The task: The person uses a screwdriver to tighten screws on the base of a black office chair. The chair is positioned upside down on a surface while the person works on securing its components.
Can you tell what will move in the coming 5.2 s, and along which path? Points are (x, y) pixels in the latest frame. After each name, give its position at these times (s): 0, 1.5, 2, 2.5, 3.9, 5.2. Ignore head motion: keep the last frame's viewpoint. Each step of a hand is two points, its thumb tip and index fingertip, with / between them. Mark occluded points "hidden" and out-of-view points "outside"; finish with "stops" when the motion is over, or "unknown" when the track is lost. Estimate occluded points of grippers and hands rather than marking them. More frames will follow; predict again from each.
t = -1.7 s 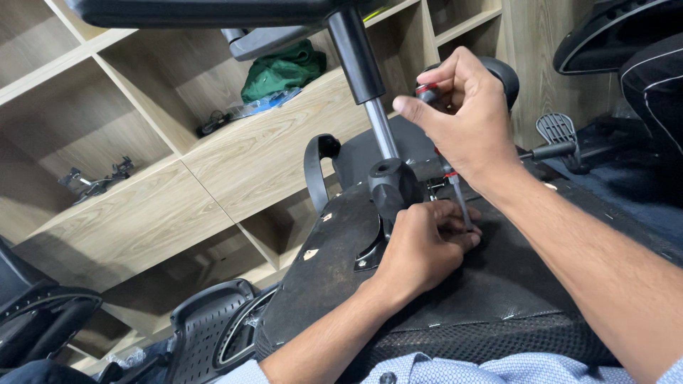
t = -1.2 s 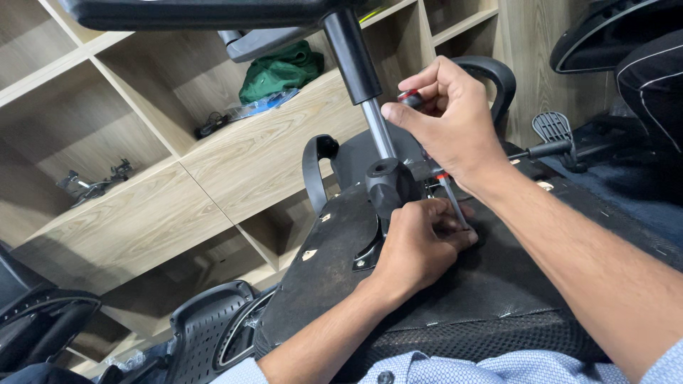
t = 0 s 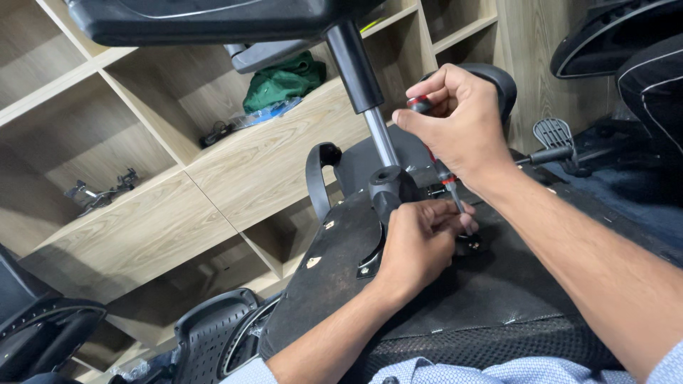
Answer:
left hand: (467, 215)/(477, 209) (466, 212)/(468, 218) (468, 218)/(474, 220) (481, 239)/(470, 227) (480, 240)/(471, 223) (476, 239)/(468, 217)
right hand: (396, 114)/(410, 98) (425, 84)/(421, 90) (418, 91)/(413, 95) (403, 99)/(411, 94) (403, 100)/(411, 95) (414, 81)/(414, 85)

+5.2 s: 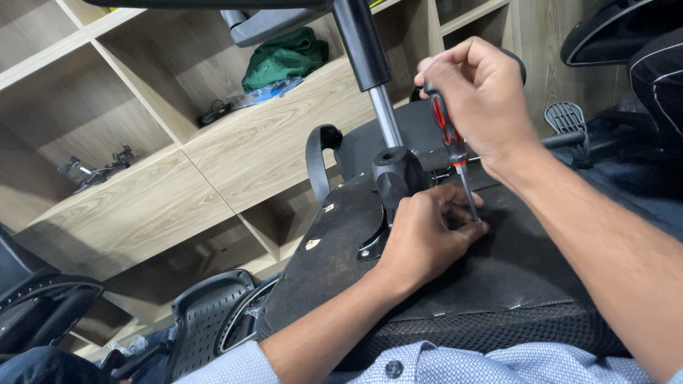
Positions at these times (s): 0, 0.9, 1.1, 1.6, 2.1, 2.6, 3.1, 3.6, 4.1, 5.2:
red and black screwdriver: (456, 150) (450, 153) (451, 152) (445, 151) (452, 145) (464, 144) (456, 144) (451, 146) (455, 149) (339, 180)
left hand: (483, 230)/(475, 208) (484, 230)/(472, 210) (483, 231)/(475, 206) (474, 206)/(470, 197) (469, 208)/(479, 200) (467, 213)/(481, 208) (467, 198)/(466, 191) (467, 195)/(471, 197) (472, 199)/(479, 209) (360, 226)/(364, 223)
right hand: (427, 63)/(426, 68) (429, 77)/(425, 70) (416, 83)/(417, 78) (420, 78)/(417, 74) (416, 77)/(436, 67) (432, 73)/(452, 59) (432, 67)/(429, 57) (433, 74)/(428, 67) (421, 79)/(438, 66) (301, 127)/(311, 106)

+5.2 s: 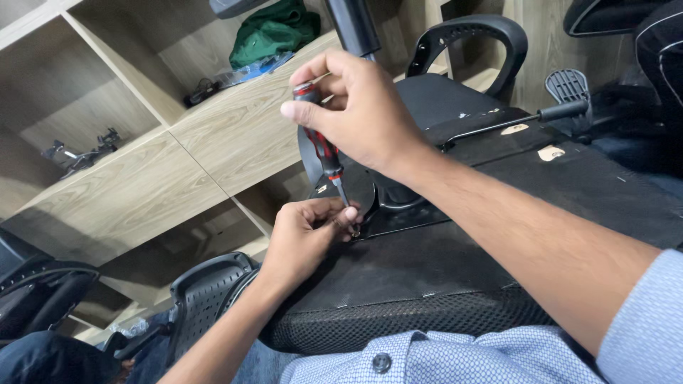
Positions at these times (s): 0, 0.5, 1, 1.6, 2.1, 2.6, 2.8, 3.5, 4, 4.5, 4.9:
left hand: (354, 211)/(359, 208) (352, 214)/(358, 211) (359, 217)/(359, 216) (367, 234)/(359, 224) (367, 235)/(361, 228) stops
right hand: (286, 110)/(296, 87) (294, 110)/(304, 90) (293, 115)/(311, 99) (296, 113)/(305, 105) (308, 106)/(304, 100) (312, 99)/(307, 88) (305, 106)/(310, 106) (299, 113)/(312, 106) (306, 107)/(306, 107) (313, 101)/(307, 96) (312, 106)/(311, 102)

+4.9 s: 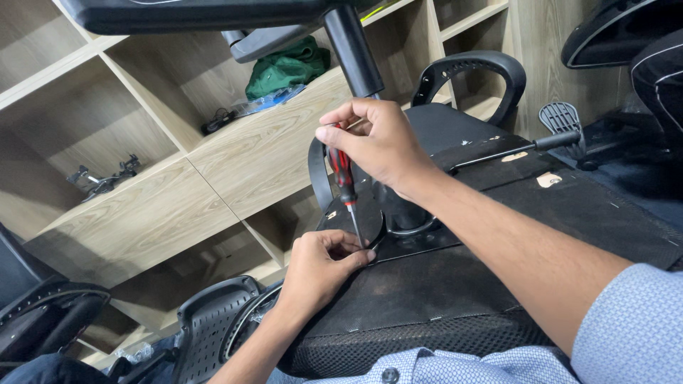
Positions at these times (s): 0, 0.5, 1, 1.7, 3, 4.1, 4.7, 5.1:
right hand: (321, 134)/(320, 130) (309, 141)/(320, 129) (315, 138)/(318, 133) (313, 135)/(325, 134) (322, 129)/(322, 125) (314, 139)/(321, 131) (314, 138)/(323, 128) (324, 127)/(320, 127)

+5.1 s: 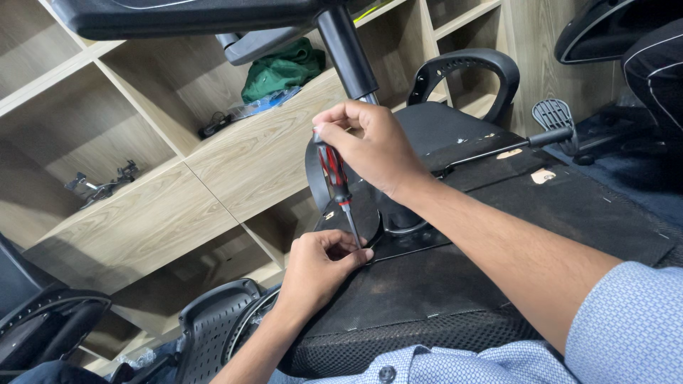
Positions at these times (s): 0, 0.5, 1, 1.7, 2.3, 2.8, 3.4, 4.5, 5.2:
right hand: (318, 129)/(314, 128) (321, 126)/(313, 123) (319, 134)/(317, 129) (323, 123)/(316, 121) (322, 121)/(317, 114) (322, 122)/(318, 117) (320, 124)/(320, 123) stops

